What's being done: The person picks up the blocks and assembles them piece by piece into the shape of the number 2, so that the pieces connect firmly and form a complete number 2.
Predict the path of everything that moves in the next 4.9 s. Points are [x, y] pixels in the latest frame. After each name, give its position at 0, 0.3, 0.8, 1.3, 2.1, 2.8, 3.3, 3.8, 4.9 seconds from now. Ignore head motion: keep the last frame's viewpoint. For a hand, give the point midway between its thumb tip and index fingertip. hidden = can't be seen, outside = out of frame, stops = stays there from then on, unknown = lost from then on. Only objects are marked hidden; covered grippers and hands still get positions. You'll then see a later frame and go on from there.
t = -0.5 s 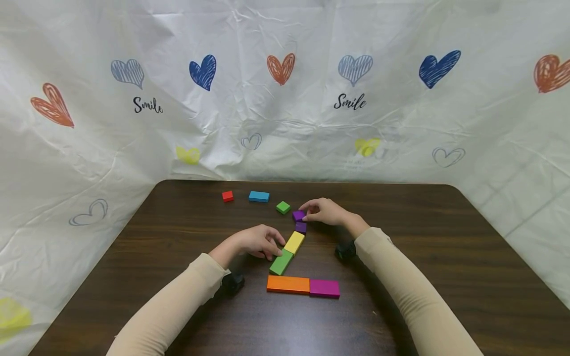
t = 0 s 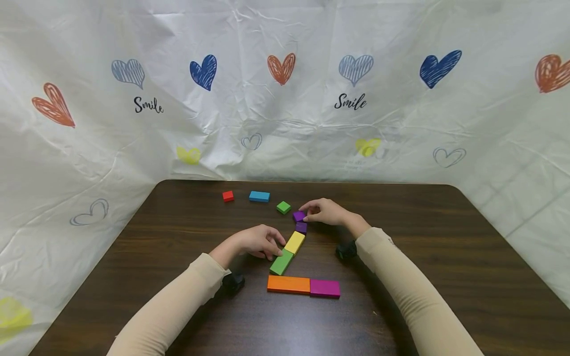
right hand: [309, 216] [309, 216] [309, 217] [309, 216] [309, 209] [297, 204] [293, 205] [296, 206] [302, 205]

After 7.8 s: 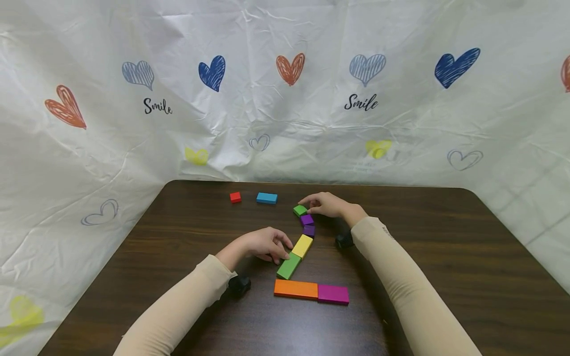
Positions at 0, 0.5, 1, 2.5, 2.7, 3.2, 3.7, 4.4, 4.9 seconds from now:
blue rectangular block: [267, 198] [267, 198] [267, 198] [267, 198] [267, 198] [268, 198] [269, 199] [278, 202] [280, 205]
right hand: [311, 208] [311, 209] [312, 209] [322, 226] stops

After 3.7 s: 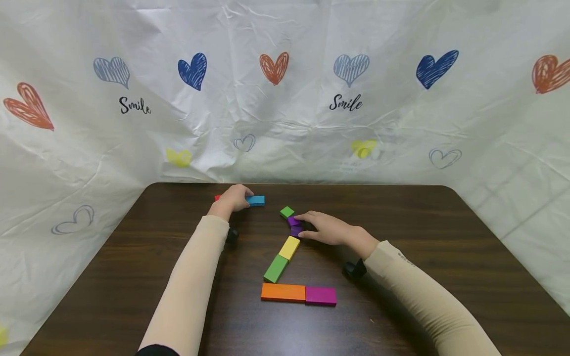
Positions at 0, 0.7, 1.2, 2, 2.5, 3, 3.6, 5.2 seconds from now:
blue rectangular block: [255, 201] [264, 204] [266, 206] [271, 206] stops
left hand: [258, 200] [266, 204] [269, 206] [274, 205] stops

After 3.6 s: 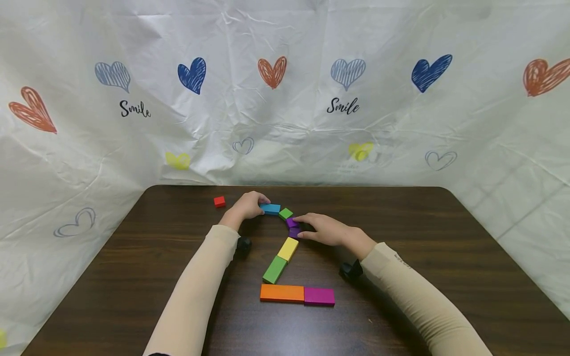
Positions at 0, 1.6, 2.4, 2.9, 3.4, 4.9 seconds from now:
left hand: [273, 208] [273, 208] [248, 197] [222, 198] [225, 199] [235, 201]

